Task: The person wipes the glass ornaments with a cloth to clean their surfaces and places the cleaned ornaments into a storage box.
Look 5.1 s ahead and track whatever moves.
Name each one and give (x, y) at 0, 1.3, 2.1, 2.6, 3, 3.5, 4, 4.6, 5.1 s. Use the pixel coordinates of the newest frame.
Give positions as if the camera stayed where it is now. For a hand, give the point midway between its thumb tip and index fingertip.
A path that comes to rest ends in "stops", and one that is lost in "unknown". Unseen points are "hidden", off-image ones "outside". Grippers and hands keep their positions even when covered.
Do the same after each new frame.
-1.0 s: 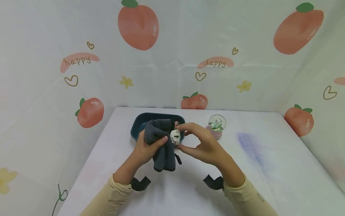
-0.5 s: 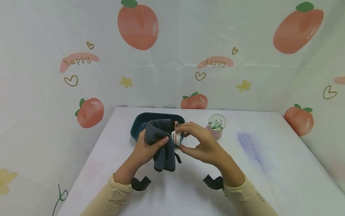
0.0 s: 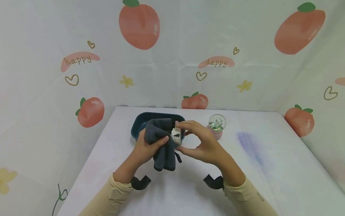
small Santa snow globe with white base: (176, 136) (188, 132) (183, 136) (181, 137) (179, 137) (178, 137) (178, 137) (179, 141) (178, 140)
left hand: (165, 133) (166, 134) (166, 134) (167, 134) (169, 136) (170, 136) (171, 137) stops
right hand: (176, 138) (186, 129) (181, 138) (177, 140) (176, 140) (178, 140) (178, 141) (178, 146) (178, 144)

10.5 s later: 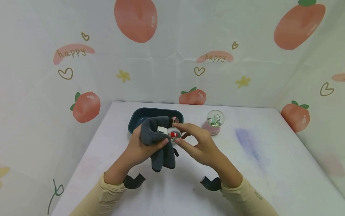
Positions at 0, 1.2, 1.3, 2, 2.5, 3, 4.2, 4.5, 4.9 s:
dark gray cleaning cloth: (156, 139) (156, 139) (156, 139) (156, 139) (156, 139) (156, 139) (147, 132) (138, 128) (134, 127)
small Santa snow globe with white base: (170, 134) (169, 133) (169, 133) (169, 134) (170, 134) (169, 134) (171, 133) (175, 125) (163, 125)
left hand: (163, 133) (162, 133) (161, 133) (161, 133) (161, 133) (161, 133) (150, 128) (140, 124) (136, 123)
right hand: (173, 134) (173, 139) (173, 139) (172, 139) (173, 137) (173, 140) (179, 129) (181, 121) (166, 122)

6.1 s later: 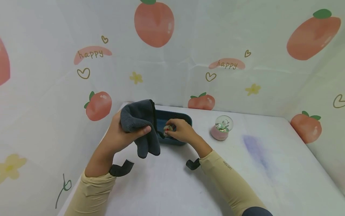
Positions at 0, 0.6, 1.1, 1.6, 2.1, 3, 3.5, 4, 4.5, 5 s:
dark gray cleaning cloth: (141, 124) (143, 124) (144, 125) (144, 124) (146, 125) (148, 126) stops
large snow globe with pink base: (222, 128) (222, 128) (222, 128) (222, 128) (222, 128) (222, 128) (223, 128) (223, 128) (223, 125) (221, 119)
left hand: (145, 120) (146, 121) (147, 122) (148, 120) (149, 120) (151, 121) stops
right hand: (163, 130) (166, 130) (168, 130) (181, 124) (215, 115) (225, 123) (222, 131) (220, 133) (221, 130) (222, 122)

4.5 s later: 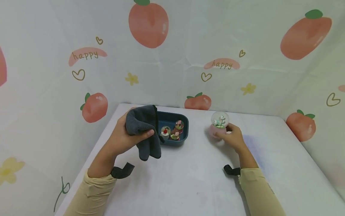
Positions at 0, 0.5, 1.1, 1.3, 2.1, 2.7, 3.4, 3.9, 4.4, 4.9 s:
dark gray cleaning cloth: (144, 127) (145, 127) (146, 128) (148, 129) (146, 137) stops
large snow globe with pink base: (219, 125) (216, 119) (195, 128) (186, 130) (173, 134) (172, 135) (175, 135) stops
left hand: (148, 122) (149, 122) (150, 123) (152, 125) (159, 132) (156, 135) (160, 135) (159, 133) (158, 133) (161, 133)
right hand: (217, 130) (218, 122) (200, 132) (192, 134) (179, 135) (179, 133) (179, 132) (179, 133) (179, 133) (181, 128)

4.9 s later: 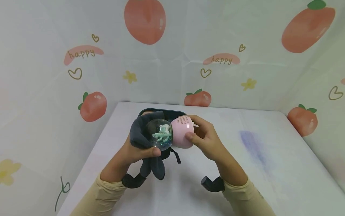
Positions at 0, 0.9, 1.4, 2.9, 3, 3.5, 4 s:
right hand: (179, 127) (177, 137) (183, 125) (180, 136) (180, 134) (181, 127) (180, 132)

